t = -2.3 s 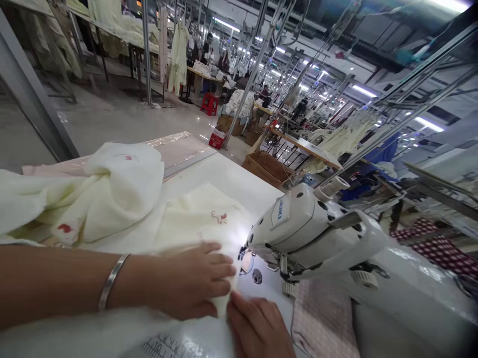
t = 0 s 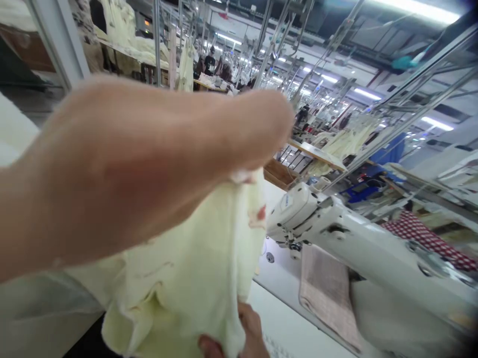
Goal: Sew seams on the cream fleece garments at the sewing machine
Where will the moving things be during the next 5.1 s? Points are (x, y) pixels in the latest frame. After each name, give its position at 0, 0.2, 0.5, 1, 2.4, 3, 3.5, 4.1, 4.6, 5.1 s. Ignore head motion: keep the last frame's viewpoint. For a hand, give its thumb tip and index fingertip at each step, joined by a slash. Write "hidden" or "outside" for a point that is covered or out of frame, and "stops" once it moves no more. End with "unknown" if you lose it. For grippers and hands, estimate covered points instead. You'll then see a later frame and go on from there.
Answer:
cream fleece garment with pink prints: hidden (176, 258) (180, 257) (187, 234) (189, 222) (192, 222) (188, 213) (195, 214) (189, 209) (186, 242)

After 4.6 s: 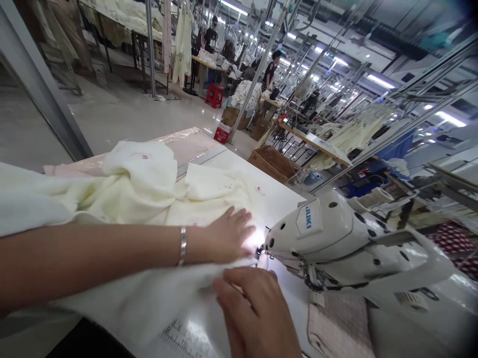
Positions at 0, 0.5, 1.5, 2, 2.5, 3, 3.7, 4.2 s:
cream fleece garment with pink prints: (168, 219) (161, 267) (159, 244) (152, 244) (154, 230) (158, 230) (158, 234) (159, 241)
left hand: (247, 252)/(250, 236) (189, 295)/(210, 259) (137, 299)/(131, 279) (171, 302)/(187, 269) (178, 288)/(203, 245) (224, 262)/(222, 261) (236, 258)/(230, 266) (240, 289)/(232, 292)
right hand: (227, 294)/(216, 281) (198, 220)/(194, 203) (230, 337)/(227, 302) (249, 341)/(247, 317) (251, 314)/(249, 329) (232, 292)/(229, 292) (246, 303)/(238, 281) (263, 284)/(259, 283)

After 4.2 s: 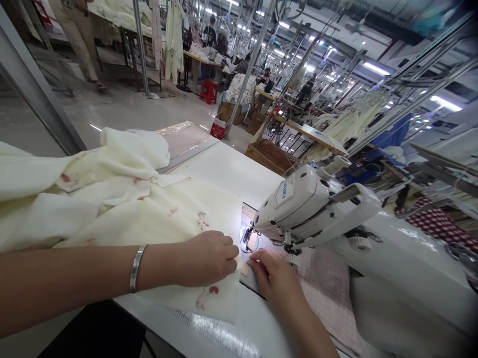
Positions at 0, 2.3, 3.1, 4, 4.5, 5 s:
cream fleece garment with pink prints: (153, 224) (175, 262) (185, 289) (189, 270) (187, 263) (189, 270)
right hand: (253, 260)/(250, 260) (253, 278)/(244, 254) (244, 291)/(247, 259) (253, 268)/(255, 244) (262, 246)/(256, 238) (259, 259)/(259, 244)

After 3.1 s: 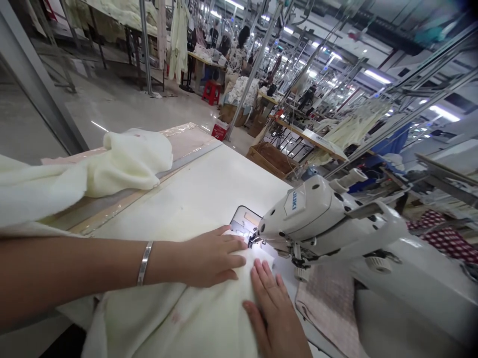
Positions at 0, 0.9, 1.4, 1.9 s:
cream fleece garment with pink prints: (187, 298) (191, 277) (188, 269) (190, 277)
left hand: (235, 276)/(241, 267) (247, 254)/(252, 228) (245, 253)/(246, 230) (243, 257)/(246, 231)
right hand: (248, 301)/(252, 268) (256, 276)/(258, 251) (265, 253)/(259, 245) (262, 267)/(262, 251)

